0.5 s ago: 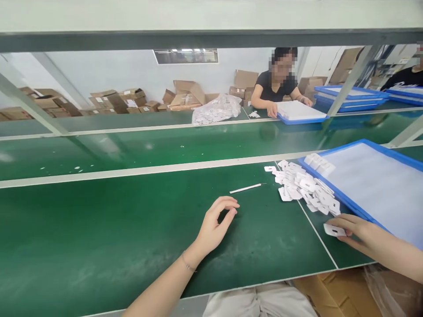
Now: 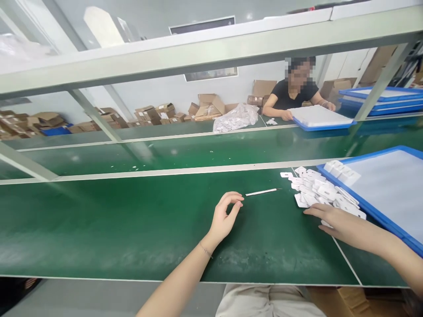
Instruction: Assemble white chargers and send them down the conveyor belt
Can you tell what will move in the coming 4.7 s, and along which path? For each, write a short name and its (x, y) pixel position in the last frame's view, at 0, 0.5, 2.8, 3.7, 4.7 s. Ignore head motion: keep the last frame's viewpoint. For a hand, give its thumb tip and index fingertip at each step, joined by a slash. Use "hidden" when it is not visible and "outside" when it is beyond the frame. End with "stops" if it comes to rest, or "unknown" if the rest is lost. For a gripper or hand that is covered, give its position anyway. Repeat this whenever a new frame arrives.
flat white slotted card: (327, 224) hidden (304, 215) stops
silver craft knife: (262, 192) (262, 192) (262, 203) (265, 200) (267, 201)

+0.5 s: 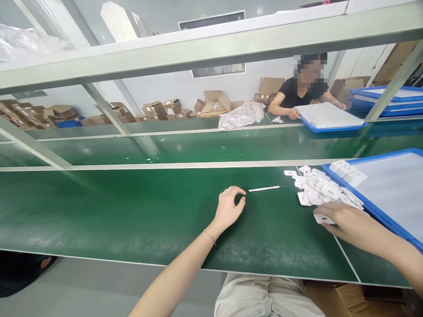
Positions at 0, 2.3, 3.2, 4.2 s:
silver craft knife: (266, 188) (265, 198) (267, 195) (270, 197)

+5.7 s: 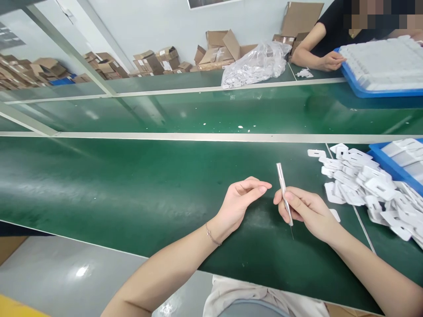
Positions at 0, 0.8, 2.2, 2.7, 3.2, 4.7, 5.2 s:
silver craft knife: (285, 196) (284, 197) (284, 198) (285, 198) (298, 190) (334, 188) (331, 189)
left hand: (272, 187)/(272, 189) (269, 184)/(268, 188) (263, 183)/(257, 170) (247, 167)/(252, 169) (258, 178)/(269, 176) (272, 198)/(284, 205) (272, 198)/(283, 205)
right hand: (283, 192)/(274, 206) (282, 193)/(274, 207) (282, 194)/(276, 209) (281, 193)/(276, 208) (294, 179)/(294, 194) (297, 200)/(288, 200) (294, 201)/(286, 202)

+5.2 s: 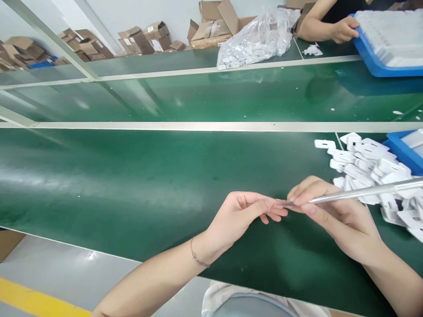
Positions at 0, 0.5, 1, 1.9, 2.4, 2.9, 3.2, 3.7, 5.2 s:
silver craft knife: (357, 193) (359, 193) (361, 193) (359, 194) (359, 194) (358, 192) (359, 193) (354, 187) (368, 178)
left hand: (277, 199)/(290, 208) (278, 199)/(289, 209) (278, 200)/(290, 212) (278, 201)/(289, 213) (279, 201)/(290, 214) (279, 201)/(291, 213) (279, 202)/(291, 212) (278, 199)/(290, 210) (232, 168)/(288, 177)
right hand: (304, 204)/(295, 207) (305, 205)/(295, 208) (304, 205)/(295, 210) (304, 207)/(295, 212) (303, 207)/(295, 212) (304, 206)/(295, 211) (304, 206)/(295, 211) (305, 201)/(298, 204) (325, 176)/(320, 179)

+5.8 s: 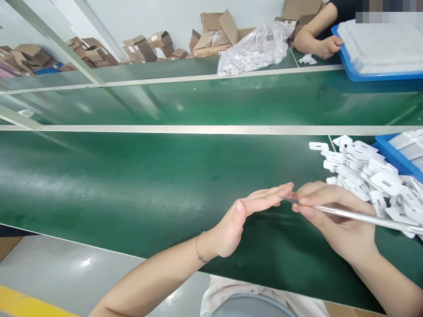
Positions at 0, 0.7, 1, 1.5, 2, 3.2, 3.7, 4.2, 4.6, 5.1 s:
silver craft knife: (354, 215) (359, 214) (343, 203) (338, 189) (347, 198) (303, 228) (301, 224) (302, 225) (299, 225) (298, 227)
left hand: (242, 194)/(299, 194) (239, 189)/(300, 192) (227, 164)/(266, 159) (229, 174)/(266, 159) (230, 175)/(266, 159) (213, 162)/(258, 155) (213, 161)/(260, 157) stops
right hand: (299, 208)/(303, 205) (301, 207)/(302, 205) (304, 199)/(309, 201) (314, 179)/(316, 187) (304, 189)/(304, 192) (262, 226)/(260, 226) (264, 227)/(263, 227) (264, 228)/(265, 231) (262, 230)/(262, 230) (260, 232)/(259, 231)

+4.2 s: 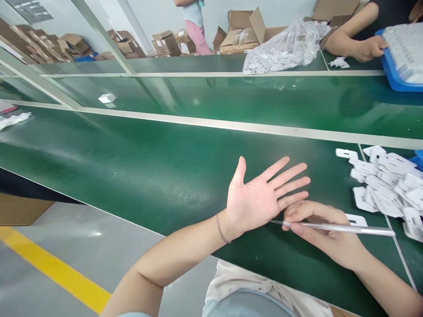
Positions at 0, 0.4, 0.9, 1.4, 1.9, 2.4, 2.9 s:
silver craft knife: (334, 227) (331, 227) (329, 229) (327, 228) (328, 229) (340, 216) (340, 218)
right hand: (290, 225)/(291, 228) (288, 227)/(288, 227) (285, 229)/(285, 227) (284, 230)/(283, 230) (287, 229)/(286, 228) (299, 208)/(298, 207) (299, 210)/(298, 210)

